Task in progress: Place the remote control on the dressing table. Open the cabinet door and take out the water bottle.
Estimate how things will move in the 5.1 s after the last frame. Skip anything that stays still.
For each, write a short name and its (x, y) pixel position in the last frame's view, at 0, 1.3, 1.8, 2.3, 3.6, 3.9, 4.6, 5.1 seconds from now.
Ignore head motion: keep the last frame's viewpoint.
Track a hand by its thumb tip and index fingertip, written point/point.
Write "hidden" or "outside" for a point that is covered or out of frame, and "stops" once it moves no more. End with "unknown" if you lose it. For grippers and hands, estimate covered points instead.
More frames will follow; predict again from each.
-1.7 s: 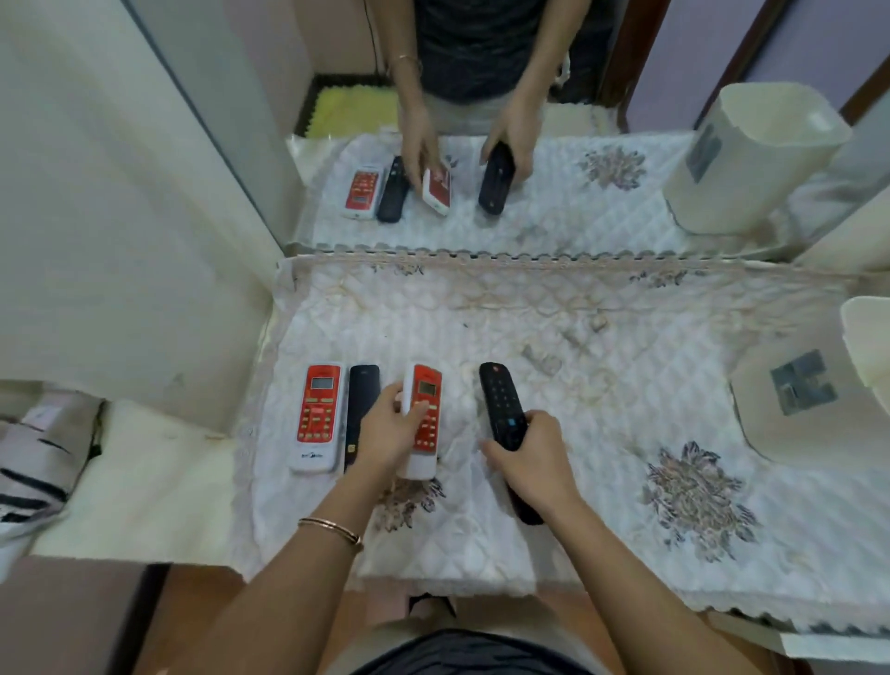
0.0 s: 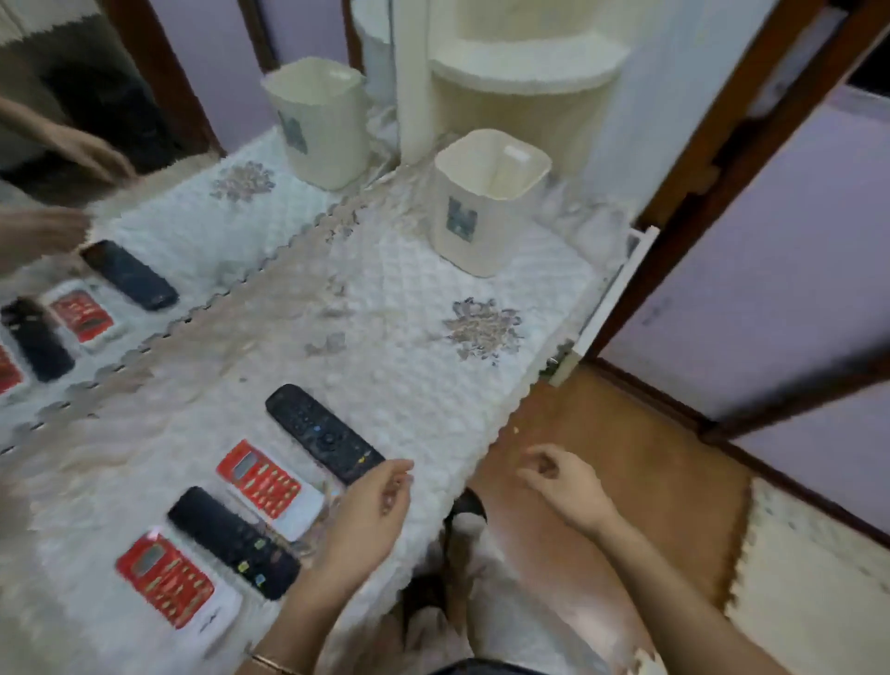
left hand: (407, 476)/(416, 458) (759, 543)/(752, 540) outside outside unknown
right hand: (518, 469)/(519, 452) outside outside outside unknown

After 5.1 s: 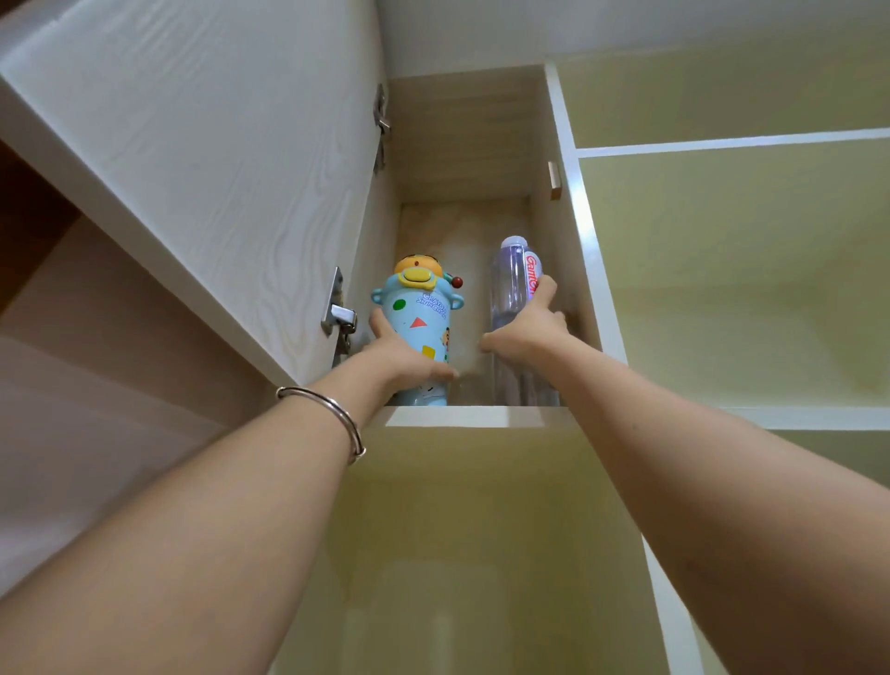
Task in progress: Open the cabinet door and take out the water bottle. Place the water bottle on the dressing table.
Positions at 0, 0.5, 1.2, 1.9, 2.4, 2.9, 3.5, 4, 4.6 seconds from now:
blue cartoon water bottle: (419, 331) (429, 302) outside hidden hidden hidden hidden hidden hidden
clear plastic water bottle: (517, 320) (519, 283) outside hidden hidden hidden hidden hidden hidden
left hand: (460, 374)/(381, 314) (462, 351)/(391, 270) unknown
right hand: (484, 341)/(540, 282) (484, 289)/(543, 221) outside unknown

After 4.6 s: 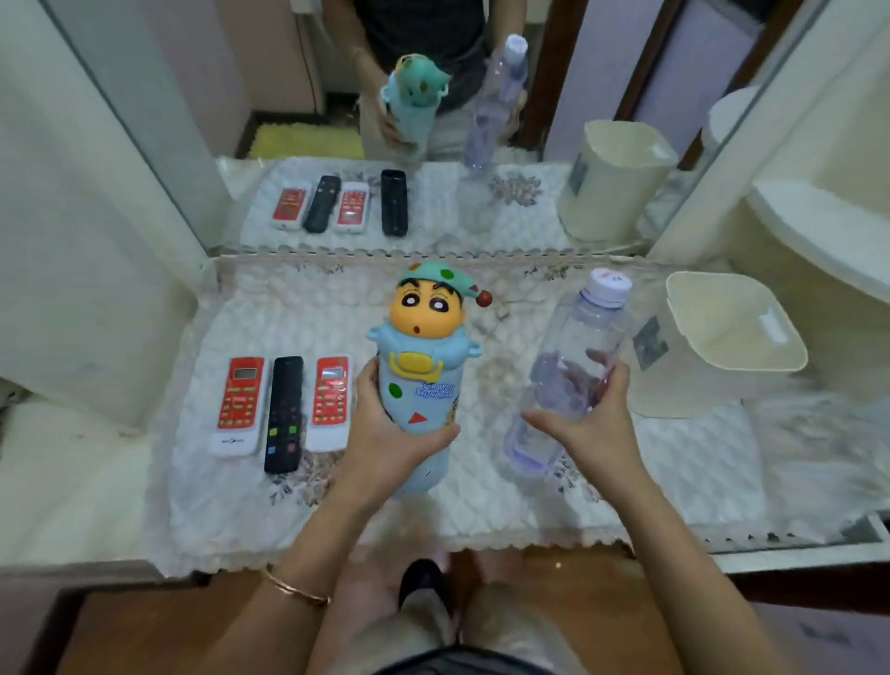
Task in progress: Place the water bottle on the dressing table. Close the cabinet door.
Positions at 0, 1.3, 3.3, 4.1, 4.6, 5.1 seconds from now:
blue cartoon water bottle: (420, 383) (445, 364) hidden hidden hidden hidden
clear plastic water bottle: (567, 373) (530, 353) hidden hidden hidden hidden
left hand: (456, 429)/(407, 365) (474, 389)/(443, 345) unknown
right hand: (522, 412)/(577, 353) (492, 394)/(520, 379) outside outside unknown

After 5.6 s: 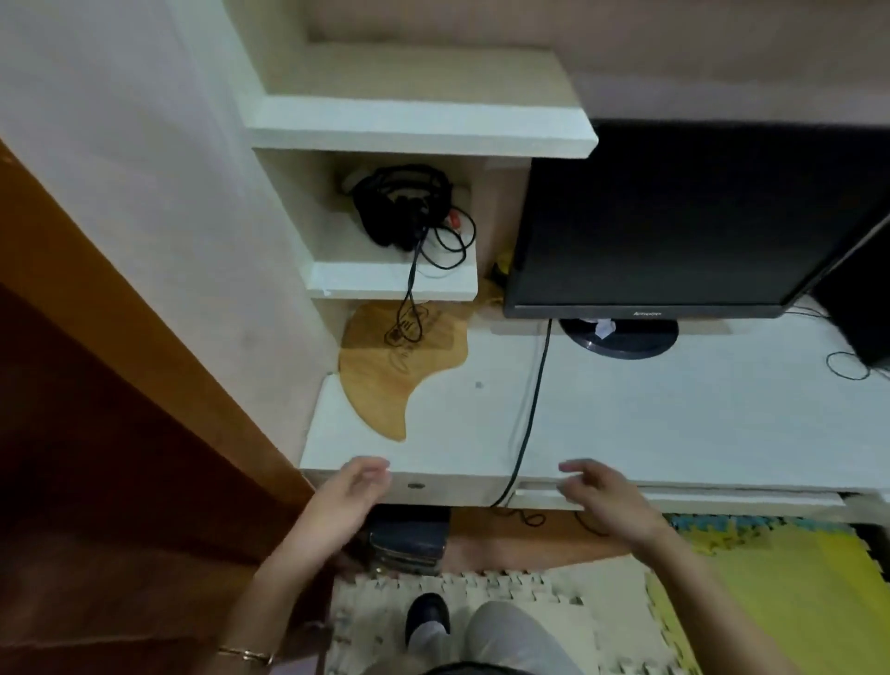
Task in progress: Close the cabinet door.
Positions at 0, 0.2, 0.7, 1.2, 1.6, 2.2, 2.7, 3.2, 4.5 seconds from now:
left hand: (388, 468)/(393, 460) (385, 202)/(394, 171) unknown
right hand: (559, 482)/(554, 470) (548, 231)/(542, 204) unknown

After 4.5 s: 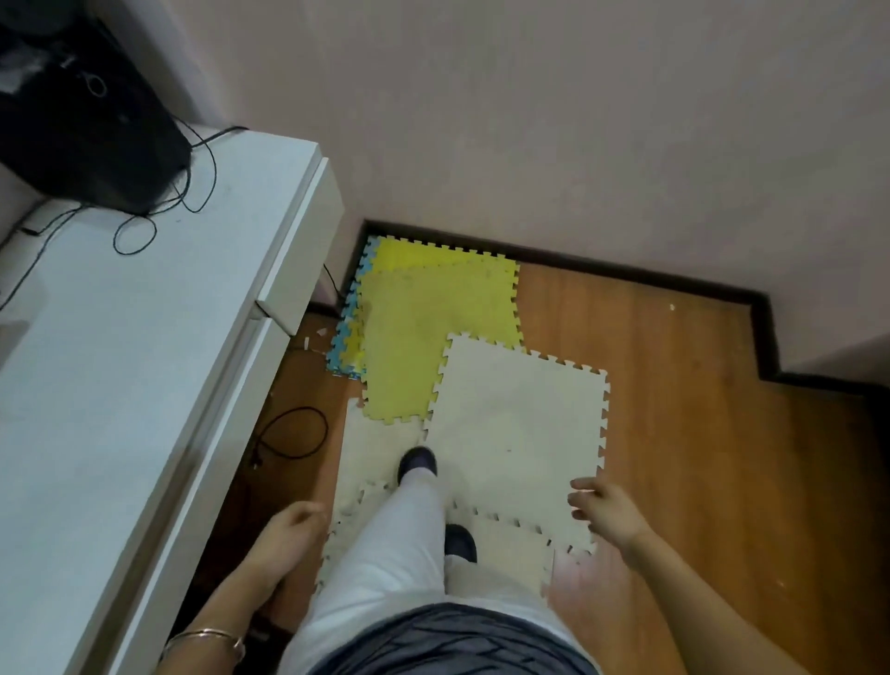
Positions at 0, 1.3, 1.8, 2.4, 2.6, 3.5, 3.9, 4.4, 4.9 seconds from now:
left hand: (324, 515)/(330, 511) (344, 240)/(351, 236) (388, 279)/(395, 274) outside outside unknown
right hand: (573, 499)/(566, 488) (477, 148)/(478, 141) (407, 143)/(408, 148) outside outside unknown

